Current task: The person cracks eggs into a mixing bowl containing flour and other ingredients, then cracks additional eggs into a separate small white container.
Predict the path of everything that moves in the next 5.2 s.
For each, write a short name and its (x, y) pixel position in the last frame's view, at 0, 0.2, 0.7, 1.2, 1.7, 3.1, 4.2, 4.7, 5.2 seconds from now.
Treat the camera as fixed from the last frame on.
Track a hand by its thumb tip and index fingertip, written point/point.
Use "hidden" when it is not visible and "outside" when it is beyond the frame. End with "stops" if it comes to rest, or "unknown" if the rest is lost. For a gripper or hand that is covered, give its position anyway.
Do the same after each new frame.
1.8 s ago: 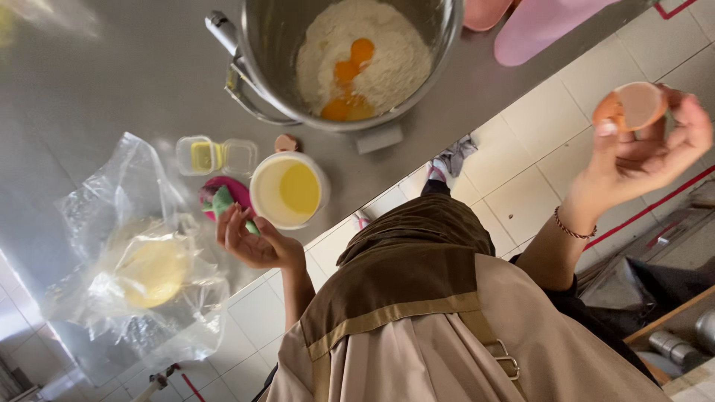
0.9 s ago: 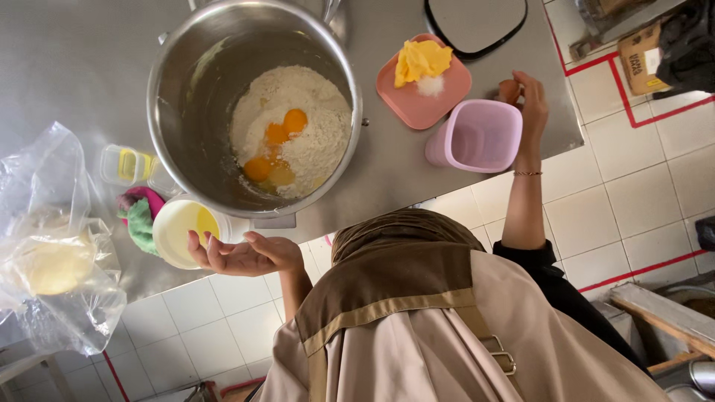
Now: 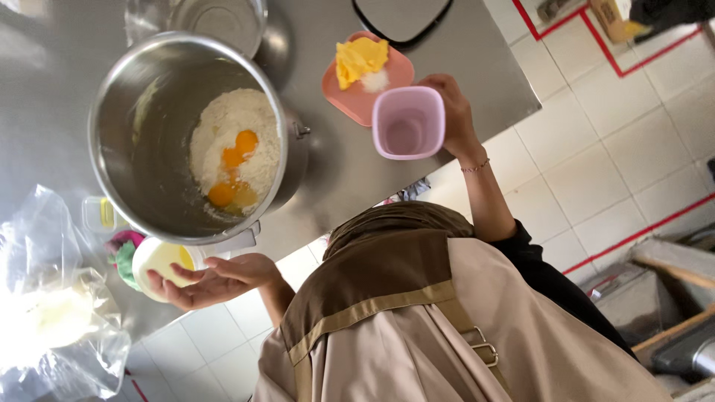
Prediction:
stacked brown eggshells: hidden hidden hidden hidden hidden hidden (467, 166) (579, 307) outside
brown eggshell half: (186, 208) (186, 208) (186, 208) (186, 208) (186, 208) (190, 211) (85, 317) (511, 267) (645, 117)
left hand: (204, 257)/(162, 277) (214, 261)/(173, 284) (218, 265)/(178, 287) (220, 264)/(182, 289) (206, 294)/(169, 324) (194, 223)/(203, 197) (125, 319)/(66, 301) (507, 283)/(535, 257) (650, 135)/(679, 91)
right hand: (409, 112)/(423, 81) (407, 113)/(416, 88) (418, 121)/(423, 82) (401, 113)/(399, 91) (378, 126)/(373, 104) (403, 78)/(420, 55) (458, 163)/(475, 146) (552, 316)/(585, 308) outside

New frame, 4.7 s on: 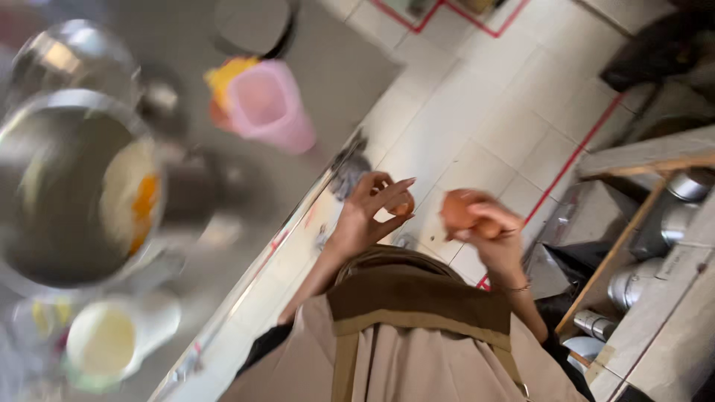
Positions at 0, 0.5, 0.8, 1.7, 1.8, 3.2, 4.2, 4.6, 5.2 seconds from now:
stacked brown eggshells: (467, 213) (527, 31) outside outside outside outside outside outside outside
brown eggshell half: (400, 204) (459, 50) outside outside outside outside outside outside outside
left hand: (406, 221)/(409, 185) (470, 64)/(468, 24) outside outside outside outside outside outside outside
right hand: (455, 233)/(467, 210) (516, 51)/(523, 20) outside outside outside outside outside outside outside

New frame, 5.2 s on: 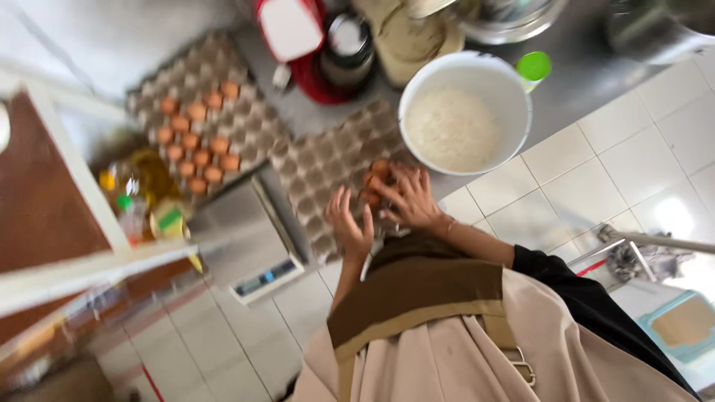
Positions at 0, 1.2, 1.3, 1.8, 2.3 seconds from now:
left hand: (366, 208)/(347, 193) outside outside outside outside
right hand: (380, 216)/(375, 185) outside outside outside outside

